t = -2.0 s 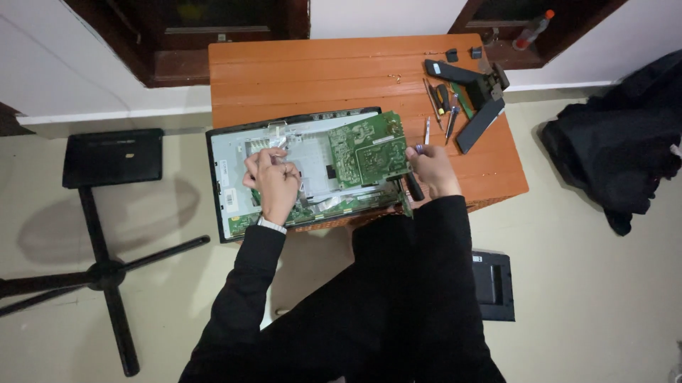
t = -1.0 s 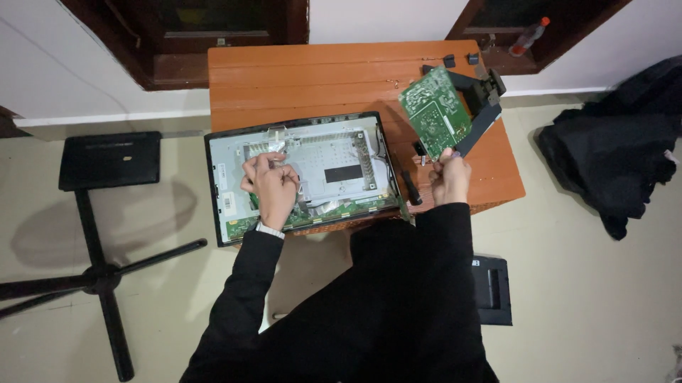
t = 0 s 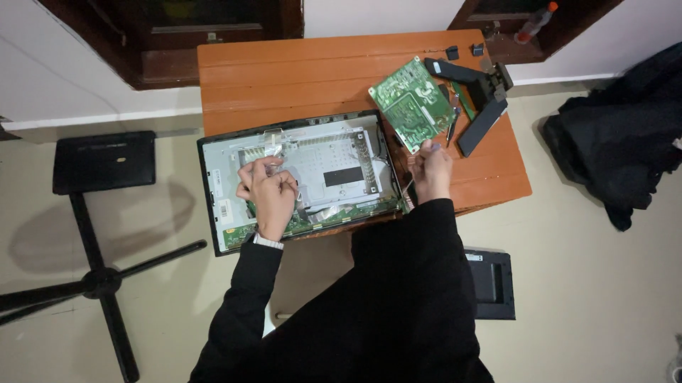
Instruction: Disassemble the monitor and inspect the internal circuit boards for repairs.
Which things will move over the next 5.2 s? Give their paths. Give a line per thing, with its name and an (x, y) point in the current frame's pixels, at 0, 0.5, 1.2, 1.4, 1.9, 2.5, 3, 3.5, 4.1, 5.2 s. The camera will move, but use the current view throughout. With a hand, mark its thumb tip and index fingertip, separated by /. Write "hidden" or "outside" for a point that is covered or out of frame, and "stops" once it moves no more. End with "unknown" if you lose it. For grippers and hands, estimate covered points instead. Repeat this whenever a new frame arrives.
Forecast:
brown and green power supply circuit board: (412, 104) (370, 106) (384, 112) (405, 109) (377, 159) (395, 117) (379, 96) (340, 116) (339, 153) (359, 162)
screwdriver with clear purple handle: (435, 149) (410, 145) hidden hidden hidden hidden hidden (466, 171) (501, 186) (442, 192)
left hand: (284, 182)/(292, 196) (284, 180)/(288, 179) (300, 129)/(318, 100) (338, 110)/(351, 91) (336, 131)/(334, 126) (323, 120)/(318, 103) (315, 139)/(312, 124) (289, 171)/(286, 155) (289, 205)/(285, 187) (313, 210)/(306, 191)
right hand: (427, 142)/(428, 148) (398, 143)/(406, 147) (380, 179)/(379, 169) (390, 175)/(373, 159) (416, 152)/(405, 162) (416, 153)/(391, 168) (420, 139)/(397, 179) (461, 148)/(442, 170) (529, 148)/(505, 175) (462, 188)/(452, 186)

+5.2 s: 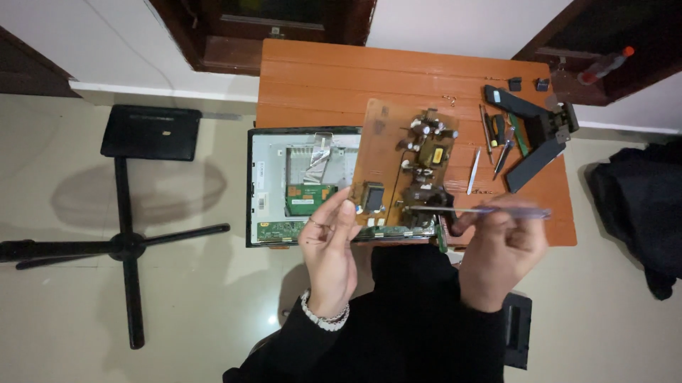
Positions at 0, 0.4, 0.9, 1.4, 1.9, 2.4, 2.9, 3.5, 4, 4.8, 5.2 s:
brown and green power supply circuit board: (403, 167) (416, 178) (428, 190) (420, 185) (412, 179) (414, 180) (410, 178) (423, 189) (417, 187) (410, 180) (413, 182)
screwdriver with clear purple handle: (482, 211) (530, 228) (529, 244) (512, 241) (499, 231) (525, 235) (494, 257) (517, 268) (517, 266) (479, 255) (516, 244)
left hand: (349, 205)/(346, 186) (351, 215)/(351, 199) (356, 220)/(357, 202) (356, 220)/(355, 201) (350, 217)/(347, 197) (350, 219)/(350, 199) (349, 225)/(346, 205) stops
right hand: (505, 209)/(493, 206) (544, 231)/(540, 228) (544, 247)/(545, 249) (519, 243)/(513, 239) (507, 236)/(500, 226) (546, 241)/(534, 234) (507, 261)/(497, 253) (547, 266)/(522, 266) (540, 271)/(525, 266) (487, 260)/(478, 252) (544, 247)/(529, 246)

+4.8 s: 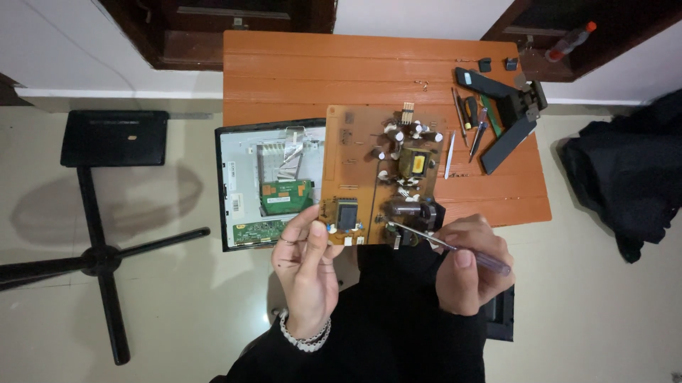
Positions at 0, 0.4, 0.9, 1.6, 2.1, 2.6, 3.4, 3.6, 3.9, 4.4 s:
brown and green power supply circuit board: (380, 176) (384, 177) (386, 186) (370, 196) (386, 189) (405, 199) (414, 204) (398, 196) (381, 186) (377, 180)
screwdriver with clear purple handle: (452, 248) (487, 233) (488, 227) (442, 211) (465, 205) (480, 211) (491, 221) (488, 211) (498, 216) (426, 230)
left hand: (319, 230)/(315, 208) (319, 230)/(316, 208) (310, 215)/(311, 193) (303, 207)/(307, 187) (321, 219)/(318, 189) (336, 239)/(339, 200) (343, 232)/(345, 205) (335, 226)/(337, 201) (330, 222)/(330, 196) (325, 223)/(323, 195)
right hand: (460, 252)/(451, 244) (514, 234)/(500, 234) (520, 215)/(500, 223) (459, 193)/(447, 204) (483, 189)/(469, 198) (509, 197)/(489, 203) (523, 204)/(503, 209) (514, 198)/(501, 204) (518, 215)/(509, 210) (438, 230)/(439, 223)

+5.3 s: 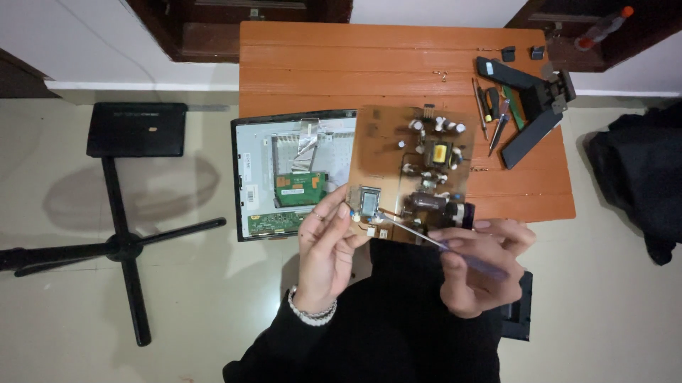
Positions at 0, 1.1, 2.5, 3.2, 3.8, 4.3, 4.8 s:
brown and green power supply circuit board: (411, 176) (377, 170) (407, 169) (412, 176) (414, 177) (409, 173) (400, 179)
screwdriver with clear purple handle: (444, 248) (426, 253) (428, 241) (470, 232) (475, 219) (509, 222) (502, 224)
left hand: (345, 216)/(344, 186) (341, 220)/(333, 192) (347, 219)/(344, 191) (349, 222)/(344, 194) (358, 222)/(354, 192) (353, 219)/(347, 192) (341, 224)/(334, 194)
right hand: (448, 249)/(449, 245) (423, 256)/(425, 247) (430, 258)/(438, 248) (470, 252)/(479, 245) (476, 240)/(481, 229) (508, 240)/(510, 229) (508, 242)/(514, 231)

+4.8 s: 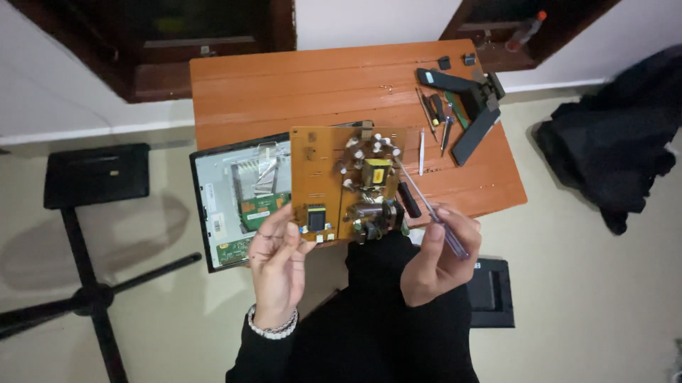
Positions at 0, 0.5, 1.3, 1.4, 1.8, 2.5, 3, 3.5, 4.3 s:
brown and green power supply circuit board: (346, 184) (342, 188) (353, 201) (356, 202) (360, 197) (352, 189) (343, 185) (354, 188) (365, 199)
screwdriver with clear purple handle: (433, 211) (482, 208) (413, 189) (415, 189) (456, 186) (481, 191) (435, 202) (455, 224) (458, 222)
left hand: (296, 234)/(287, 206) (286, 238)/(281, 213) (309, 245)/(313, 221) (314, 246)/(317, 221) (311, 232)/(311, 209) (303, 221)/(301, 196) (293, 221)/(291, 199) (290, 226)/(289, 204) (294, 234)/(294, 210)
right hand: (440, 226)/(444, 215) (479, 223)/(471, 221) (402, 179)/(402, 186) (405, 179)/(404, 190) (449, 176)/(434, 183) (521, 205)/(496, 179) (474, 200)/(466, 199) (513, 222)/(479, 219) (517, 216)/(484, 212)

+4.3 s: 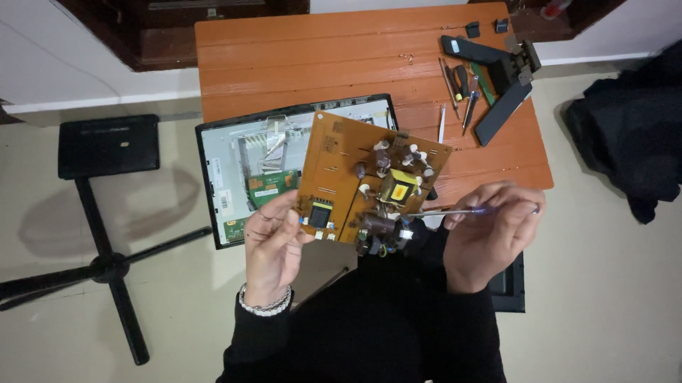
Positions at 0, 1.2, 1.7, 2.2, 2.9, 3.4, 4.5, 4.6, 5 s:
brown and green power supply circuit board: (371, 181) (373, 180) (380, 188) (376, 189) (362, 172) (331, 157) (326, 151) (326, 153) (326, 162)
screwdriver with clear purple handle: (471, 211) (474, 218) (474, 226) (475, 223) (478, 180) (406, 189) (445, 208) (451, 217) (443, 256)
left hand: (293, 215)/(294, 190) (292, 218)/(292, 192) (296, 225)/(296, 201) (294, 225)/(294, 198) (297, 210)/(298, 183) (278, 210)/(273, 182) (273, 208)/(264, 180) (272, 208)/(263, 181) (277, 214)/(264, 186)
right hand: (539, 208)/(501, 201) (546, 217)/(506, 212) (536, 229)/(505, 220) (526, 220)/(504, 219) (496, 188)/(488, 190) (394, 194)/(397, 210) (500, 218)/(482, 217) (514, 226)/(484, 229) (535, 277)/(477, 261)

